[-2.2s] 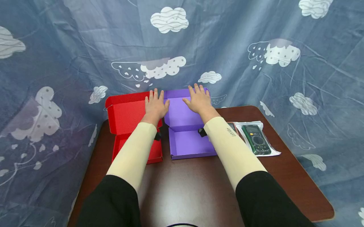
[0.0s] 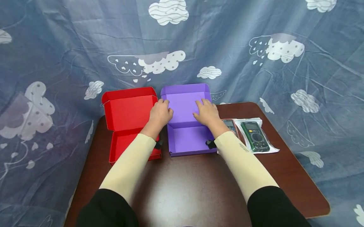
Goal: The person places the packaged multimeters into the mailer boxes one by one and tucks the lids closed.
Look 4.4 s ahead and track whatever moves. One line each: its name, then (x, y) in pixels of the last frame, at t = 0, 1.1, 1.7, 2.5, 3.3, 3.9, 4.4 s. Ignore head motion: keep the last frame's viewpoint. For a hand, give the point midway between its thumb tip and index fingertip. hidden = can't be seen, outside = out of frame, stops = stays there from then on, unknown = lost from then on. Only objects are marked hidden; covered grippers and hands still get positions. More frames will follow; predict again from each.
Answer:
left hand: (175, 105) (178, 117) (173, 127) (174, 135) stops
right hand: (203, 107) (218, 122) (229, 127) (238, 132) (238, 135) (237, 137) (239, 138)

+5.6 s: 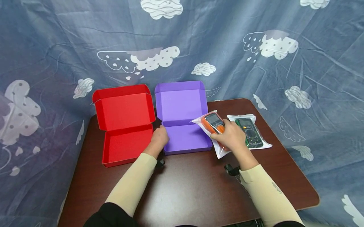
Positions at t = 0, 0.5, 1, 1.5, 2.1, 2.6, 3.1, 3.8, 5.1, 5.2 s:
bagged orange multimeter: (217, 129) (208, 130) (198, 132) (190, 132) (185, 132) (183, 133) (182, 134) stops
right hand: (226, 129) (216, 129) (206, 131) (197, 131) (192, 132) (189, 133) (189, 134) stops

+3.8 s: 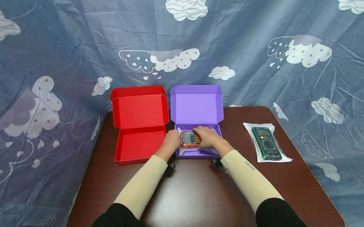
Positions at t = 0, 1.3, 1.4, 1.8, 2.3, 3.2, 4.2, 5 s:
left hand: (187, 141) (185, 142) (184, 142) (185, 140) (183, 132) (185, 122) stops
right hand: (203, 140) (205, 141) (205, 141) (206, 140) (204, 139) (233, 116) stops

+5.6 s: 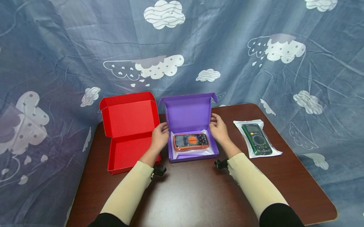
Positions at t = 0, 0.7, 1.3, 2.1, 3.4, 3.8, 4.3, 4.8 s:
purple mailer box: (190, 129) (191, 130) (191, 130) (192, 132) (192, 139) (192, 141) (193, 143) (192, 145)
left hand: (174, 128) (174, 127) (174, 129) (172, 130) (175, 133) (176, 136) (176, 140) (176, 142)
right hand: (220, 119) (220, 122) (222, 124) (222, 126) (223, 129) (221, 132) (220, 136) (220, 138)

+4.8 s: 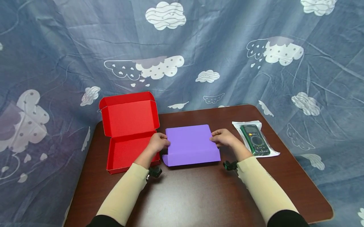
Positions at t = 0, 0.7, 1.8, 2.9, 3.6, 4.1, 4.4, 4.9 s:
left hand: (175, 142) (175, 144) (175, 145) (178, 153) (178, 156) (177, 159) (178, 163) (178, 163)
right hand: (219, 138) (219, 140) (219, 140) (222, 149) (223, 153) (224, 155) stops

